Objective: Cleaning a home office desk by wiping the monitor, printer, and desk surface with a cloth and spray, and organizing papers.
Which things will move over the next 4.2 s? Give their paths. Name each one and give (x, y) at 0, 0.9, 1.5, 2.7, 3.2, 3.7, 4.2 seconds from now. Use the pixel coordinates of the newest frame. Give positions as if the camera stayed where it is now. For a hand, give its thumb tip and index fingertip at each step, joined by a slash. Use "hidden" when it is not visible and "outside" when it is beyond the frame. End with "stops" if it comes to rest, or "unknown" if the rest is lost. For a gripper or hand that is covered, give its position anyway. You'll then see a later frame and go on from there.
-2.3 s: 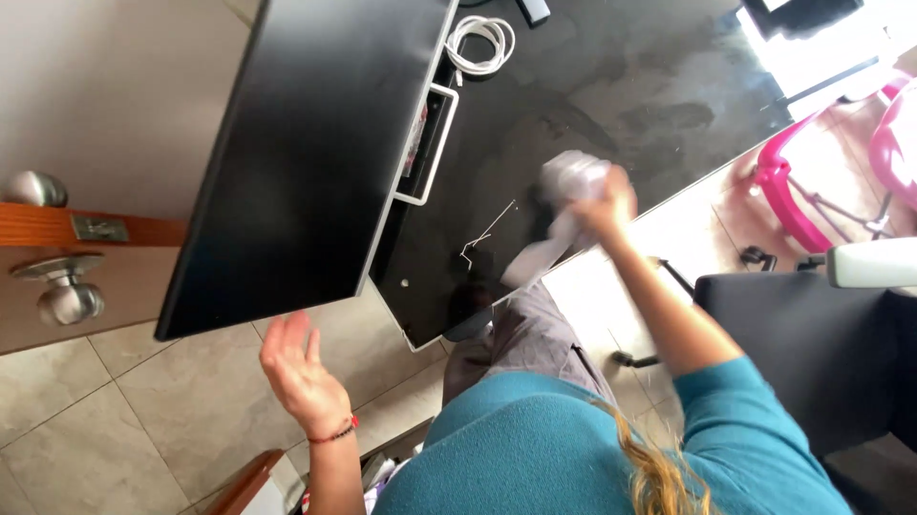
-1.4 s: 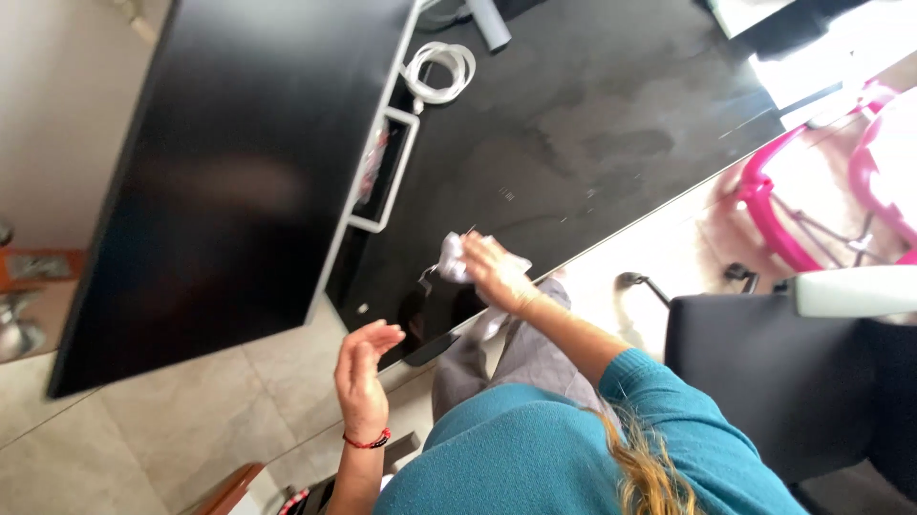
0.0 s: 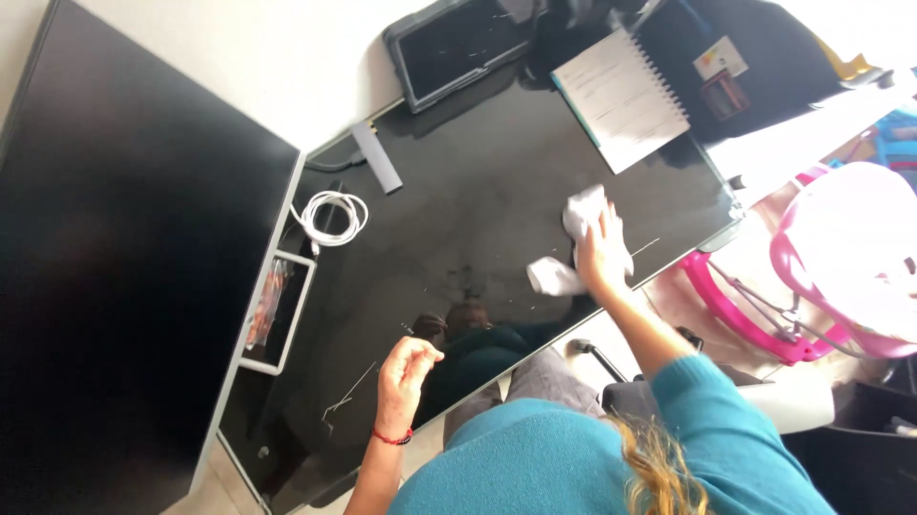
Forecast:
white cleaning cloth: (576, 240) (534, 246) stops
stack of printed forms: hidden outside outside outside outside (618, 121) (658, 88)
left hand: (430, 351)/(436, 359) (714, 52)/(702, 58) outside outside (720, 5)/outside (586, 152)/(548, 153) (593, 136)/(564, 118)
right hand: (583, 242)/(587, 220) outside outside outside outside (670, 103)/(668, 91) (694, 104)/(709, 58)

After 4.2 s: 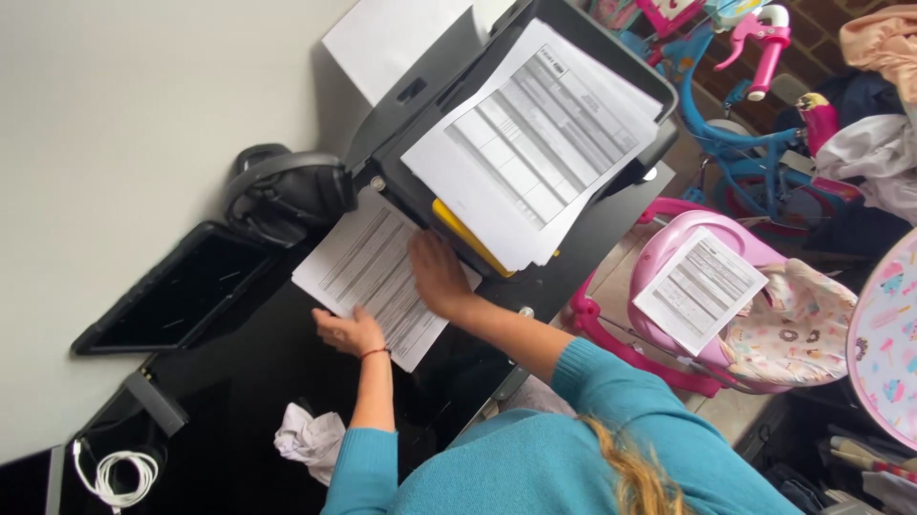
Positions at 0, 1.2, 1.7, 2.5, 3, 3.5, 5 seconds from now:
stack of printed forms: (378, 275) (398, 330) stops
stack of printed forms: (530, 143) (544, 95) (534, 121) (525, 117) (505, 100) (486, 44) (373, 101)
left hand: (357, 310)/(316, 309) (495, 195)/(481, 167) (478, 218)/(453, 194) (476, 225)/(444, 203) (418, 164)/(407, 180) (417, 156)/(403, 136) (337, 206)/(326, 200)
right hand: (423, 274)/(409, 243) (582, 51)/outside (602, 76)/(587, 64) (600, 85)/(588, 63) (620, 96)/(626, 64) (549, 44)/(552, 9) (490, 64)/(496, 66)

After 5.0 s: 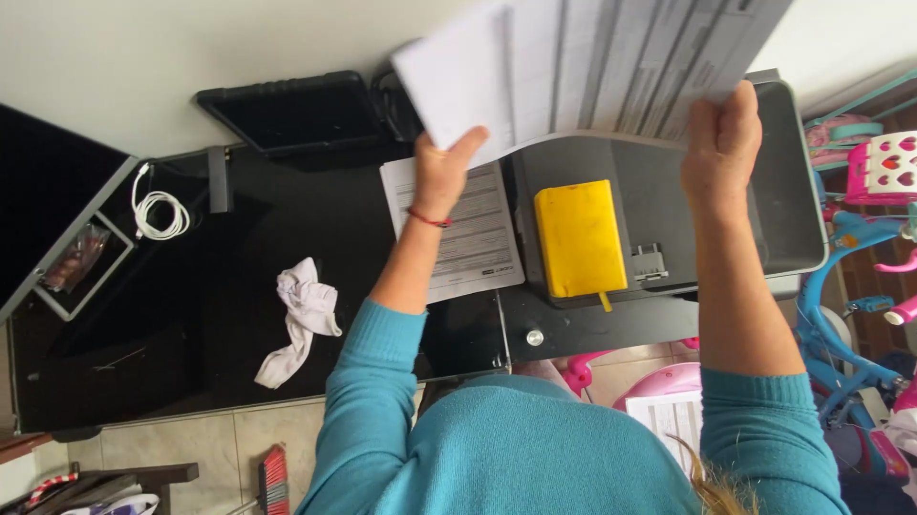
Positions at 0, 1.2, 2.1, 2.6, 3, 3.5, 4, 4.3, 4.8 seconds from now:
white cleaning cloth: (302, 315) (302, 315) (293, 280) (293, 291) (293, 291) (293, 291) (293, 291) (305, 277) (288, 270)
stack of printed forms: (587, 64) (429, 206) (425, 195) stops
yellow notebook: (579, 239) (579, 239) (579, 239) (578, 211) (572, 207) (300, 217) (315, 192) (328, 176) (329, 181)
left hand: (484, 131)/(479, 119) (395, 236)/(366, 222) (345, 277)/(331, 248) (381, 220)/(364, 202) (367, 223)/(355, 202) (284, 251)/(304, 239) (308, 196)/(303, 192) (325, 184)/(313, 183) (298, 220)/(326, 218)
right hand: (710, 107)/(714, 112) (493, 220)/(498, 194) (490, 248)/(484, 217) (539, 251)/(585, 201) (544, 246)/(583, 204) (312, 235)/(317, 191) (314, 269)/(301, 249) (300, 342)/(285, 309) (293, 291)/(291, 273)

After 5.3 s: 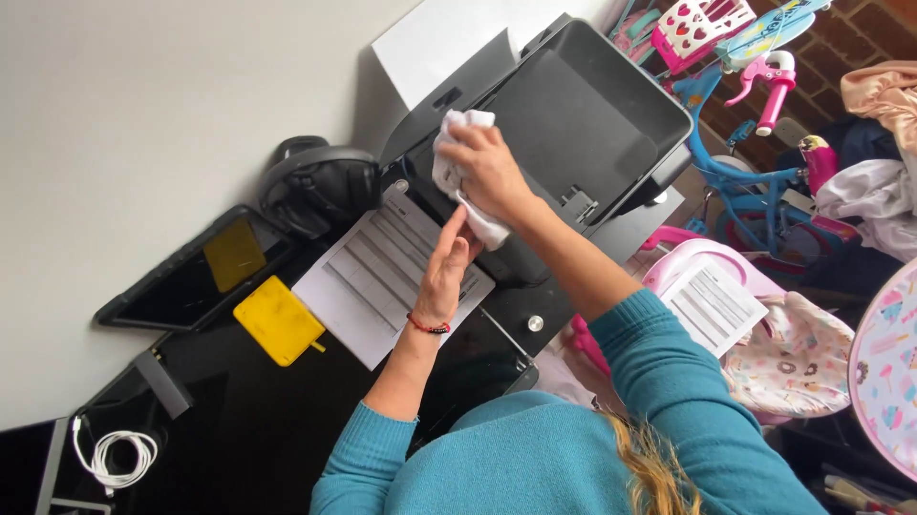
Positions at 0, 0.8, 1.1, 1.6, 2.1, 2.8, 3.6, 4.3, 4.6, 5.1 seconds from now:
white cleaning cloth: (461, 164) (522, 139) (543, 98) (618, 180) (591, 55) (656, 126) (519, 167) (658, 174) (669, 162) (549, 314)
left hand: (460, 237)/(464, 204) (478, 205)/(454, 181) (481, 205)/(454, 183) (481, 205)/(452, 184) (484, 203)/(455, 184) (482, 203)/(455, 184) (473, 213)/(450, 188) (481, 228)/(458, 196) stops
right hand: (471, 171)/(440, 148) (514, 152)/(490, 149) (532, 119)/(515, 103) (644, 190)/(626, 203) (611, 78)/(572, 77) (668, 119)/(636, 127) (528, 176)/(492, 164) (664, 191)/(648, 162) (673, 177)/(663, 156) (565, 336)/(551, 326)

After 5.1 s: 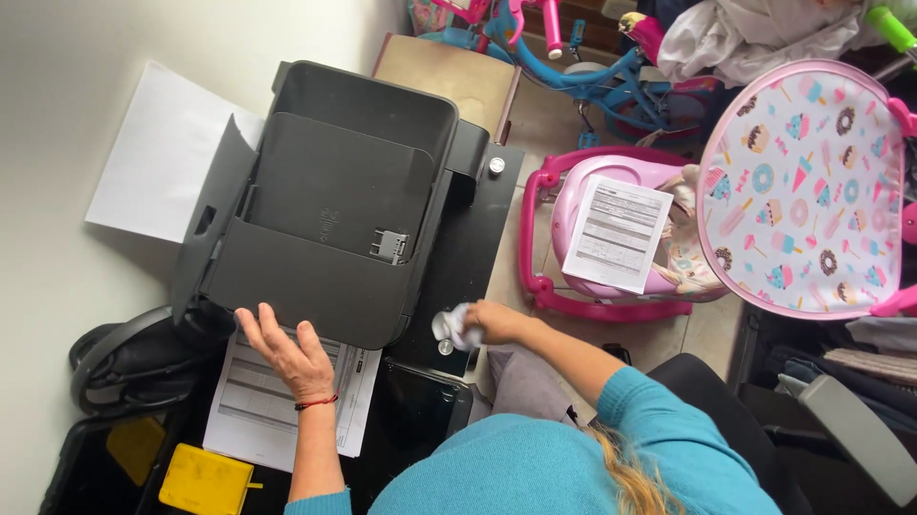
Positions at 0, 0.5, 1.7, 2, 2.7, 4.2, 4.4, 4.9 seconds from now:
white cleaning cloth: (456, 328) (462, 307) (529, 157) (502, 192) (437, 327) (454, 337) stops
left hand: (303, 322)/(264, 304) (304, 317)/(267, 299) (297, 324)/(267, 300) (298, 323)/(265, 303) (374, 419)/(343, 396) (544, 303)/(543, 298) (557, 292)/(547, 281) (587, 263)/(576, 260)
right hand: (483, 337)/(465, 336) (475, 332)/(455, 320) (546, 170)/(528, 158) (498, 222)/(500, 191) (451, 334)/(430, 318) (566, 324)/(569, 305) (605, 309)/(622, 295) (621, 298)/(642, 287)

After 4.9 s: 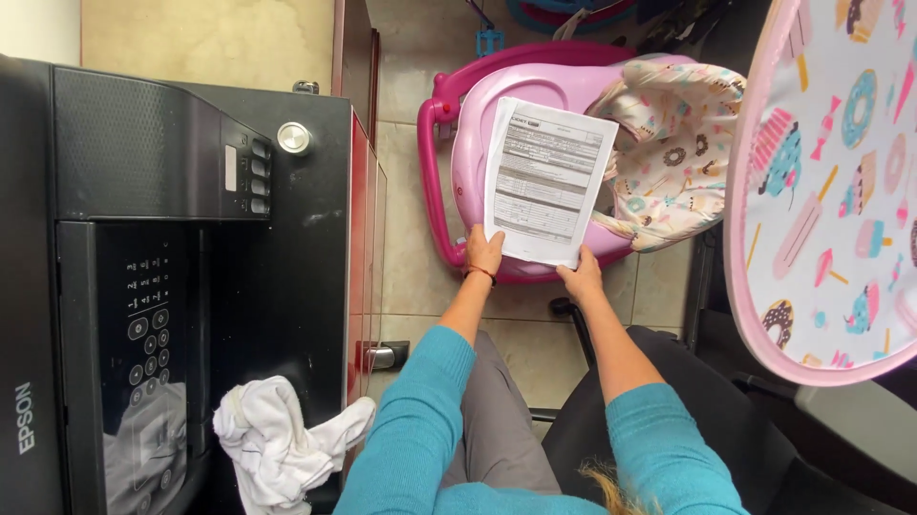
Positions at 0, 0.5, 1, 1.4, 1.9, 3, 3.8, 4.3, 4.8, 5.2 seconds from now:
white cleaning cloth: (284, 441) (284, 441) (284, 441) (284, 441) (284, 441) (284, 441) (284, 441) (284, 441) (298, 428) (302, 402)
stack of printed forms: (547, 182) (521, 233) (28, 414) hidden outside outside outside outside hidden hidden
left hand: (503, 230)/(489, 226) (450, 309)/(456, 298) outside outside outside outside outside outside outside/(349, 489) (328, 466)/(345, 421)
right hand: (554, 266)/(580, 243) (550, 285)/(550, 275) (298, 347)/(261, 255) unknown

